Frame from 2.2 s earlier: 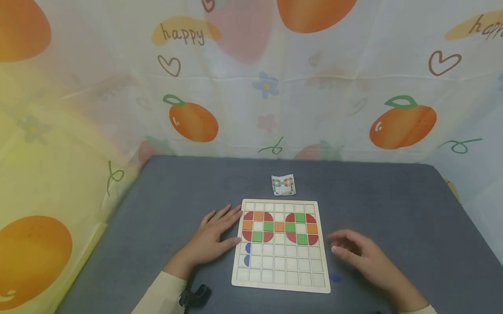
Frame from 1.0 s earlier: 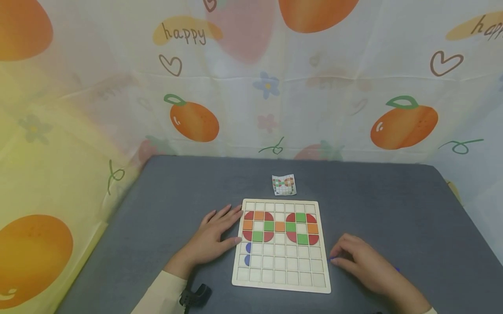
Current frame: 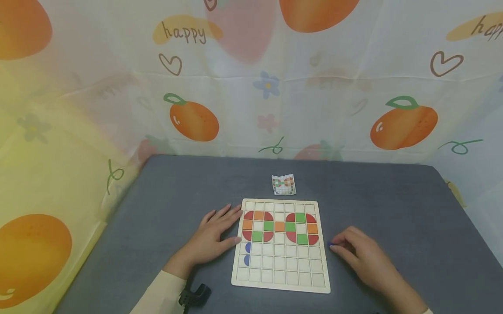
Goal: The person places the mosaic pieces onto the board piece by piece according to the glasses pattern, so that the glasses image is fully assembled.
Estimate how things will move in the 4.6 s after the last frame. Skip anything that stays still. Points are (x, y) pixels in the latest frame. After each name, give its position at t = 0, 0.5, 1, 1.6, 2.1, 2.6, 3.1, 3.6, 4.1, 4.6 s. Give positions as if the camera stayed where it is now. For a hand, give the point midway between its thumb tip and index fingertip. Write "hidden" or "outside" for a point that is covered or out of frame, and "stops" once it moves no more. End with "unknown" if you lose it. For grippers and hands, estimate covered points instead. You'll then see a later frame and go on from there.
blue semicircle mosaic piece: (332, 244) (281, 269) (255, 274) stops
right hand: (324, 247) (276, 270) (250, 275) (249, 271) (248, 272) (247, 267) (274, 254) (332, 237) (350, 250) (354, 262)

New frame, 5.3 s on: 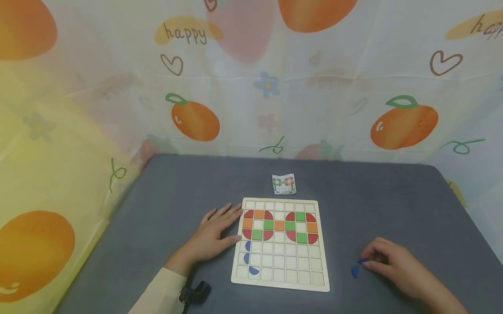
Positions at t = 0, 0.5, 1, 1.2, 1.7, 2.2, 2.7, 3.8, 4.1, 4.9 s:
blue semicircle mosaic piece: (363, 260) (339, 250) (313, 247) (314, 246) (312, 251) stops
right hand: (355, 261) (330, 250) (308, 247) (308, 247) (310, 251) (311, 249) (342, 233) (349, 260) (347, 265) (341, 269)

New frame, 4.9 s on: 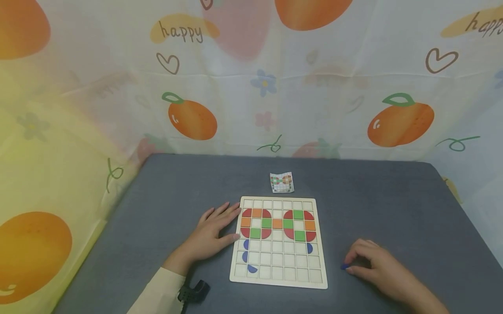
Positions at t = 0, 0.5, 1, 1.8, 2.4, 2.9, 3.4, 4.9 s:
blue semicircle mosaic piece: (345, 266) (332, 263) (313, 256) (312, 261) stops
right hand: (339, 266) (325, 262) (311, 257) (310, 262) (308, 261) (319, 250) (355, 233) (382, 267)

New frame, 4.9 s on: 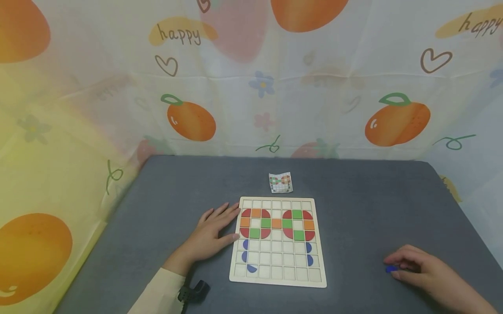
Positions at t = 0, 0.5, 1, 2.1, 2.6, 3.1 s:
blue semicircle mosaic piece: (391, 269) (391, 266) (372, 257) (302, 271) (303, 273) hidden
right hand: (381, 265) (379, 263) (361, 258) (292, 275) (295, 276) unknown

